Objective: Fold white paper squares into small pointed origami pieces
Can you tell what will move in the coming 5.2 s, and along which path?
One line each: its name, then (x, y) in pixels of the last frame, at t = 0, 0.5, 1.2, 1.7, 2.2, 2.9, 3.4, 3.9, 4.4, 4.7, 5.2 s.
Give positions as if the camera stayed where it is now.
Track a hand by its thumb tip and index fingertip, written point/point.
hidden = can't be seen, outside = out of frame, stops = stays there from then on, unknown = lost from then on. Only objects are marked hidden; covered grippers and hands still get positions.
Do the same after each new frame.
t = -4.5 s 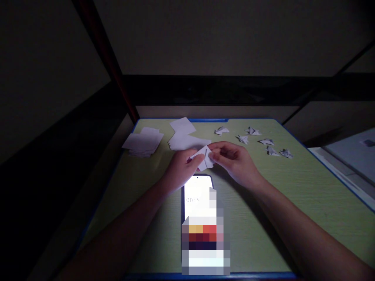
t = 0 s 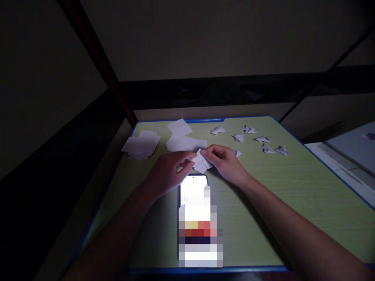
left hand: (192, 164)/(196, 158) (188, 165)/(197, 161) (194, 166)/(200, 160) (194, 166)/(199, 163) (197, 161)/(197, 161) (196, 159)/(196, 161) (196, 158)/(195, 162) (195, 156)/(194, 162) (195, 156)/(196, 164) stops
right hand: (201, 152)/(206, 160) (201, 152)/(205, 161) (201, 152)/(206, 161) (201, 153)/(205, 161) (199, 155)/(203, 163) (199, 155)/(202, 162) (197, 163)/(200, 167) (199, 161)/(202, 167) (197, 164)/(201, 167) (198, 162)/(204, 166) (198, 163)/(201, 165)

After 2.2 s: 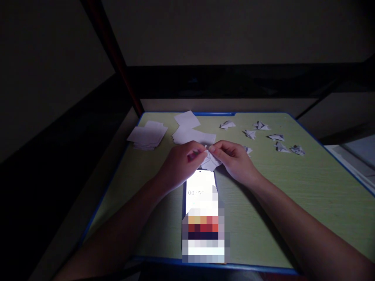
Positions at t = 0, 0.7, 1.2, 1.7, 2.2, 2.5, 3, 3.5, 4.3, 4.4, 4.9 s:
left hand: (205, 155)/(205, 155) (204, 153)/(204, 155) (204, 151)/(202, 156) (203, 149)/(202, 155) (203, 150)/(203, 158) (203, 151)/(203, 156) (204, 153)/(203, 159) (204, 153)/(202, 162) (209, 157)/(205, 165) (208, 158)/(205, 167) (210, 159)/(205, 169)
right hand: (208, 148)/(211, 158) (208, 148)/(210, 156) (205, 157)/(208, 161) (208, 155)/(210, 161) (205, 158)/(209, 162) (207, 156)/(212, 161) (206, 156)/(209, 159) (207, 157)/(211, 161) (209, 152)/(211, 155) stops

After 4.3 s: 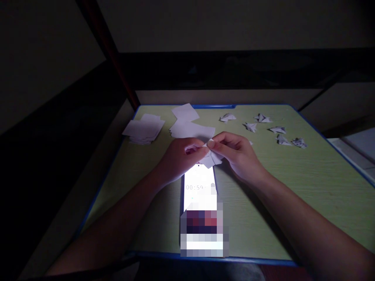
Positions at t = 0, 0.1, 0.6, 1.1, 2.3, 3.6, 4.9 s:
partly folded white origami paper: (210, 155) (209, 155) (209, 155) (207, 157) (199, 149) (199, 149) (196, 143)
left hand: (207, 151)/(204, 159) (207, 151)/(203, 161) (209, 153)/(203, 163) (207, 151)/(200, 162) (203, 149)/(200, 153) (199, 149)/(193, 156) (199, 146)/(198, 150)

